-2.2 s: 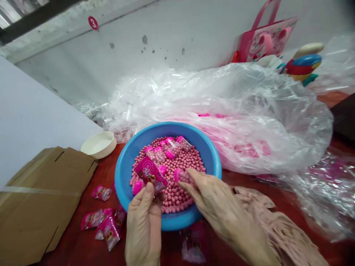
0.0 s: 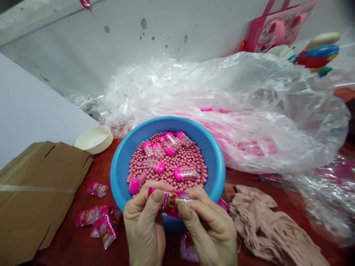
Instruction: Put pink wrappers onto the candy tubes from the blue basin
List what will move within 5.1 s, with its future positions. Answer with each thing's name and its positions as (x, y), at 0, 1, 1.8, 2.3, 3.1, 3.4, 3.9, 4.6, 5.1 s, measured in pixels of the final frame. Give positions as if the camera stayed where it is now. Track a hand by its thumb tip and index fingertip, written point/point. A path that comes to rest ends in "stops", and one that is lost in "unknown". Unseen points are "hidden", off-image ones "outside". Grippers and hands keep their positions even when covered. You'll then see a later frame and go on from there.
pink printed candy wrapper: (171, 202) (157, 195) (163, 196) (167, 195) (178, 195) (179, 198) (182, 196) (178, 206) (181, 199)
clear candy tube with pink cap: (186, 174) (183, 173) (190, 204) (193, 203) (205, 204) (206, 209) (209, 207) (203, 216) (206, 212)
left hand: (163, 187)/(164, 189) (144, 181)/(146, 186) (152, 177)/(154, 183) (158, 179)/(160, 185) (180, 199)/(174, 188) (182, 198)/(174, 188) (189, 217)/(181, 193) (189, 221)/(187, 211) (197, 231)/(187, 202)
right hand: (180, 206)/(176, 212) (188, 175)/(186, 169) (200, 205)/(185, 193) (203, 204)/(188, 189) (215, 213)/(201, 190) (211, 218)/(199, 192) (213, 219)/(204, 192) (212, 231)/(201, 200) (214, 226)/(203, 195)

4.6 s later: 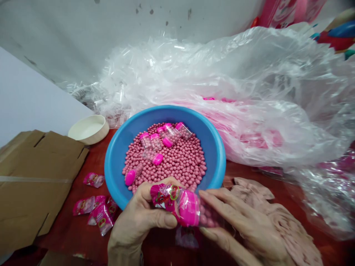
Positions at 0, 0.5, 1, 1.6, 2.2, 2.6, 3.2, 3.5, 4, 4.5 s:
pink printed candy wrapper: (174, 201) (177, 193) (169, 200) (168, 191) (183, 180) (190, 179) (175, 174) (185, 168) (196, 169) (166, 160)
clear candy tube with pink cap: (201, 211) (204, 207) (195, 211) (200, 209) (205, 213) (206, 215) (189, 204) (189, 199) (195, 199) (184, 186)
left hand: (186, 218)/(184, 206) (193, 228)/(184, 196) (181, 229)/(181, 200) (190, 210)/(179, 184) (186, 206)/(181, 185) (197, 204)/(191, 192) (184, 197)/(176, 180) (188, 194)/(180, 179) (200, 197)/(195, 182) (169, 170)/(168, 169)
right hand: (208, 224)/(199, 194) (211, 219)/(202, 189) (204, 226)/(194, 195) (198, 215)/(197, 183) (198, 222)/(203, 192) (197, 222)/(196, 189) (184, 214)/(184, 182) (187, 208)/(192, 169) (201, 191)/(195, 181) (187, 196)/(186, 168)

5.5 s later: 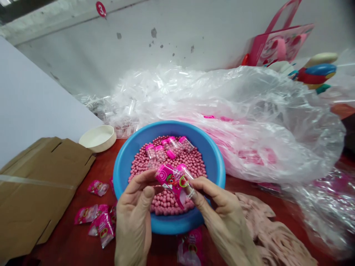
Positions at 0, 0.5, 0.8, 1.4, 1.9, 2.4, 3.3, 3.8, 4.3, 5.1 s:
pink printed candy wrapper: (175, 183) (173, 197) (176, 196) (152, 180) (146, 179) (161, 190) (169, 198) (169, 184) (167, 173) (169, 172)
clear candy tube with pink cap: (186, 174) (186, 174) (186, 174) (184, 172) (179, 174) (190, 200) (189, 205) (185, 200) (178, 191) (181, 191)
left hand: (154, 183)/(153, 175) (167, 199)/(170, 185) (174, 194)/(174, 185) (150, 180)/(148, 176) (145, 179)/(143, 176) (161, 186)/(160, 181) (177, 206)/(176, 203) (179, 191)/(156, 167) (179, 182)/(175, 177) (176, 184)/(180, 181)
right hand: (188, 189)/(182, 185) (192, 188)/(185, 196) (193, 191)/(184, 189) (191, 175)/(190, 180) (183, 178)/(188, 182) (205, 202)/(195, 196) (213, 217)/(190, 215) (200, 217)/(188, 212) (183, 214)/(179, 204) (188, 209)/(191, 193)

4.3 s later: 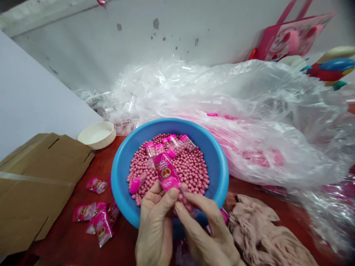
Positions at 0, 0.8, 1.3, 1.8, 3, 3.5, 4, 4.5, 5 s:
pink printed candy wrapper: (167, 174) (169, 173) (171, 171) (171, 172) (174, 169) (202, 172) (201, 170) (210, 176) (234, 194)
clear candy tube with pink cap: (179, 194) (181, 194) (184, 194) (182, 194) (177, 193) (190, 193) (190, 188) (198, 199) (215, 213)
crumpled beige cloth: (266, 234) (266, 234) (266, 234) (266, 234) (266, 234) (266, 234) (266, 234) (265, 236) outside
left hand: (179, 184)/(175, 179) (177, 186)/(181, 183) (171, 184)/(168, 183) (170, 183)/(173, 182) (181, 187)/(179, 182) (199, 205)/(196, 194) (192, 195)/(187, 175) (201, 202)/(194, 188) (221, 219)/(206, 201)
right hand: (183, 219)/(179, 207) (188, 213)/(192, 196) (189, 208)/(198, 193) (187, 212)/(192, 195) (185, 209)/(186, 177) (191, 181)/(193, 183) unknown

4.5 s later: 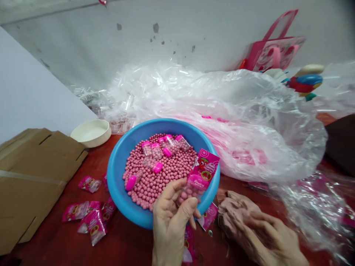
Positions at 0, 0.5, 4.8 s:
pink printed candy wrapper: (204, 171) (224, 186) hidden
clear candy tube with pink cap: (192, 191) (207, 203) hidden
crumpled beige cloth: (250, 223) (262, 233) (262, 233)
left hand: (196, 194)/(189, 182) (213, 208)/(199, 194) unknown
right hand: (244, 220)/(244, 214) (208, 199)/(210, 195) unknown

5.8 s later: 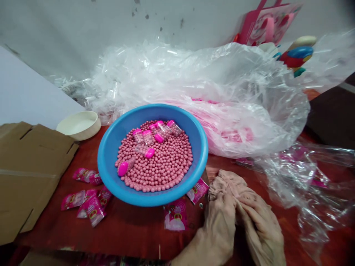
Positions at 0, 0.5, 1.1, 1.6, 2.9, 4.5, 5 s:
pink printed candy wrapper: (175, 216) (174, 214) (194, 219) (194, 228) (140, 164) (162, 162) (169, 158)
clear candy tube with pink cap: (174, 128) (174, 128) (174, 128) (174, 128) (170, 127) hidden (191, 177)
left hand: (235, 218)/(233, 193) (162, 201)/(167, 214) (193, 214)/(190, 214) (195, 230)/(185, 227) (132, 154)/(132, 157) (152, 149)/(154, 154) (162, 159)/(162, 160)
right hand: (240, 208)/(234, 203) (181, 207)/(176, 212) (193, 222)/(191, 222) (208, 241)/(209, 236) (168, 131)/(170, 124) unknown

